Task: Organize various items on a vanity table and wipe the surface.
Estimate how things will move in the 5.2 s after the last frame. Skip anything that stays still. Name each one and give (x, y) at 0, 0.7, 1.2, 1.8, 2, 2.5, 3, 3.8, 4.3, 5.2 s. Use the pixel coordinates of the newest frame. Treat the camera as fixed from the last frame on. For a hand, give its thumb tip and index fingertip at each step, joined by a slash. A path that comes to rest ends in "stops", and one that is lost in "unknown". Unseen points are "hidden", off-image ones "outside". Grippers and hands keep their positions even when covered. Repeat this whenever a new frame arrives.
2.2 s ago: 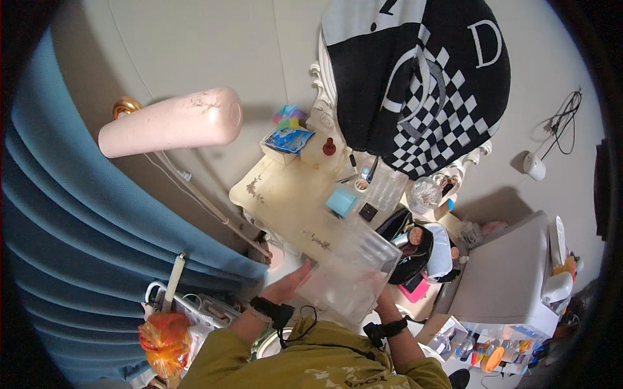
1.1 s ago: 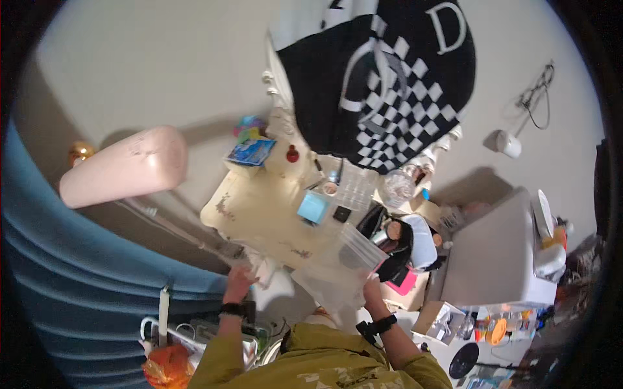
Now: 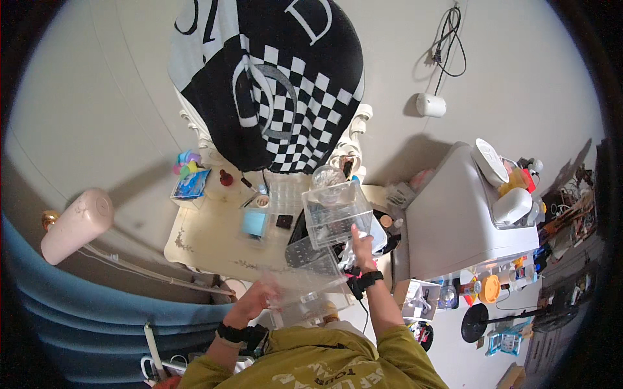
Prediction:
clear plastic drawer: (305, 272) (341, 272) (346, 257) (343, 249) (343, 249) (344, 248) (346, 248) (345, 254) (346, 250) (339, 229)
clear plastic drawer: (306, 297) (347, 298) (359, 283) (392, 287) stops
white wet wipe: hidden (375, 316) (368, 303) (404, 310) stops
left hand: (271, 290)/(275, 284) (316, 280)/(322, 277) (327, 262)/(328, 261) (317, 253)/(320, 254) (318, 252)/(321, 253) (316, 252)/(319, 254) (320, 255)/(325, 256) (321, 261)/(324, 261) (322, 256)/(324, 258) (320, 243)/(324, 243)
right hand: (353, 228)/(360, 237) (373, 306)/(360, 291) (375, 282)/(366, 282) (416, 291)/(407, 292) (417, 290)/(407, 289) (417, 289)/(406, 288) (418, 286)/(410, 287) (420, 286)/(411, 286) (419, 289)/(409, 288) (416, 288)/(407, 290)

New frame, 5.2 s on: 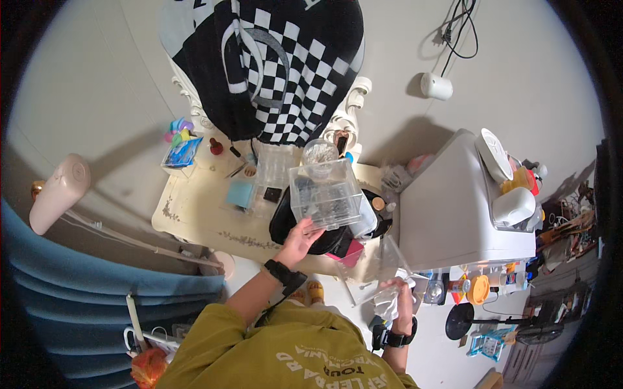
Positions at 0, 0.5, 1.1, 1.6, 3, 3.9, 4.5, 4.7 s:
clear plastic drawer: (378, 272) (333, 245) (333, 230) (329, 218) hidden hidden hidden hidden
white wet wipe: (387, 301) (357, 271) (345, 262) (339, 251) (214, 235) (226, 196) (228, 196) (234, 195)
pink floor lamp: (60, 194) (60, 194) (60, 194) (60, 194) (60, 194) (87, 264) (53, 217) (57, 206)
left hand: (308, 220)/(314, 221) (308, 223)/(310, 233) (300, 239)/(308, 239) (305, 228)/(306, 231) (190, 238)/(189, 234) (122, 245)/(127, 248) (116, 263)/(116, 266) (115, 260)/(115, 263)
right hand: (404, 282)/(395, 282) (368, 244)/(354, 246) (360, 238)/(348, 238) (350, 230)/(340, 231) (222, 223)/(217, 227) (215, 209)/(226, 196) (215, 208)/(228, 195) (222, 199)/(235, 189)

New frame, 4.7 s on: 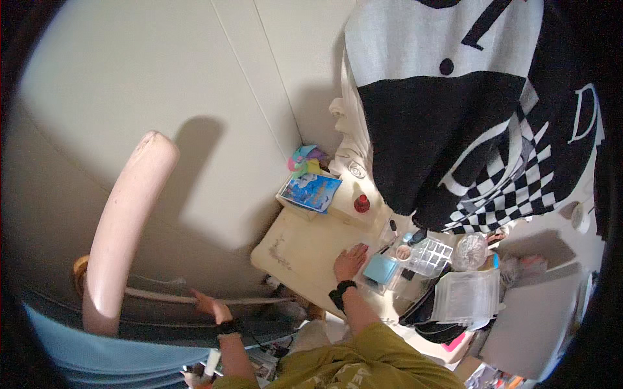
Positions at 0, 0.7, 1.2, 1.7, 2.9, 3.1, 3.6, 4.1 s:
white wet wipe: (357, 250) (324, 232) (358, 241) (333, 224) (285, 214) (286, 216) (283, 216) hidden
pink floor lamp: (122, 229) (123, 246) (141, 242) stops
left hand: (195, 291)/(192, 291) (203, 307)/(202, 312) (258, 315)/(259, 310) (268, 303)/(264, 294) (266, 305)/(270, 299) (266, 304)/(270, 300) (269, 299)/(276, 298) (270, 305)/(276, 303)
right hand: (342, 251)/(359, 243) (314, 248)/(323, 233) (345, 259)/(355, 244) (324, 236)/(334, 222) (283, 236)/(284, 217) (283, 239)/(282, 222) (289, 236)/(285, 222) (281, 241)/(279, 225)

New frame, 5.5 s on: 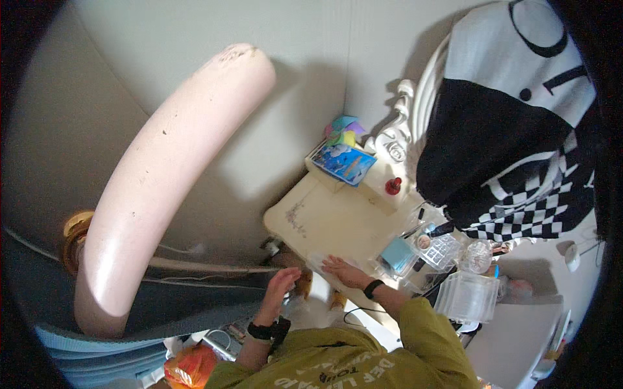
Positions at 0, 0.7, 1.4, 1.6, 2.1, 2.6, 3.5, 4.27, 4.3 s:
white wet wipe: (321, 263) (347, 249) (362, 223) (358, 204) (342, 204) stops
blue printed packet: (343, 162) (343, 162) (343, 162) (343, 162) (346, 157) (350, 146) (347, 150) (351, 143) (352, 144)
left hand: (291, 275)/(296, 270) (344, 273)/(338, 266) (302, 266)/(306, 266) (299, 267)/(302, 267) (297, 247)/(299, 245) (300, 247)/(302, 245) (295, 256)/(298, 255) stops
right hand: (335, 272)/(322, 267) (358, 245)/(347, 241) (348, 235)/(357, 221) (347, 218)/(355, 204) (355, 175)/(348, 181) (366, 154)/(356, 156) (334, 160)/(338, 144) (336, 156)/(336, 149) (334, 151)/(335, 145)

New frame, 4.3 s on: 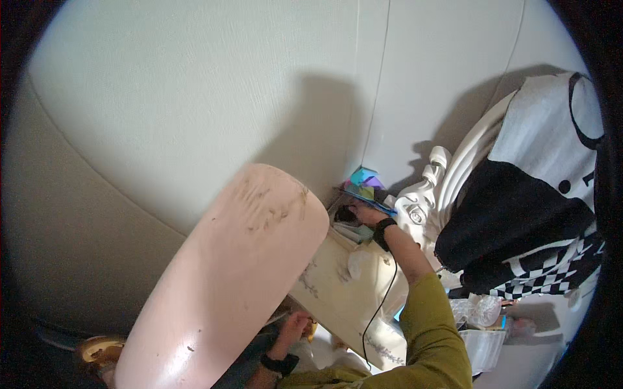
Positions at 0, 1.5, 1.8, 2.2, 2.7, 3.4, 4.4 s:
blue printed packet: (368, 200) (362, 222) stops
black power adapter with wrapped cord: (345, 214) (370, 291) (399, 329) (419, 339) (387, 342) (404, 326) (409, 323)
left hand: (304, 318)/(309, 318) (336, 305)/(343, 287) (379, 333)/(395, 307) (407, 342)/(421, 322) (385, 332)/(388, 326) (375, 319)/(375, 316) (327, 240)/(327, 227)
right hand: (349, 208)/(350, 200) (388, 302)/(399, 288) (402, 341)/(427, 332) (416, 354)/(443, 339) (377, 352)/(403, 328) (398, 328)/(411, 319) (372, 318)/(377, 307)

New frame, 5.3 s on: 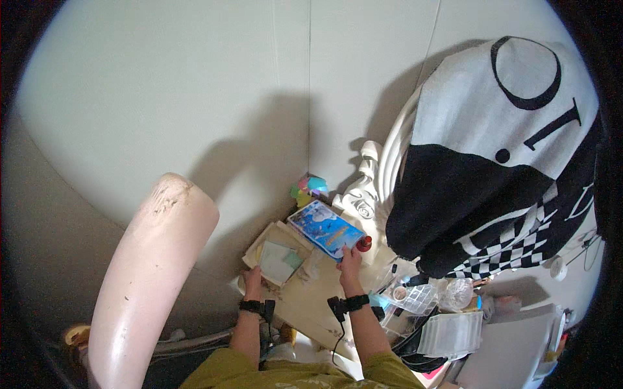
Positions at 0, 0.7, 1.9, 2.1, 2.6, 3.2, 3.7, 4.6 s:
blue printed packet: (326, 229) (329, 230) (312, 224) stops
cream cardboard box: (278, 255) (260, 276) (336, 348) (360, 358) outside outside outside outside
yellow sachet: hidden hidden hidden (338, 341) (357, 370) outside outside outside
stack of white and green packets: (278, 261) (262, 280) (320, 340) (333, 358) (347, 382) outside outside outside
left hand: (258, 266)/(253, 267) (236, 286)/(231, 284) (293, 337)/(282, 324) (315, 337)/(308, 323) (342, 361)/(343, 345) (395, 384)/(396, 371) outside/(415, 375) outside/(413, 378)
right hand: (343, 246)/(343, 246) (340, 243)/(339, 243) (333, 347)/(341, 331) (341, 369)/(349, 361) outside/(359, 386) outside outside unknown

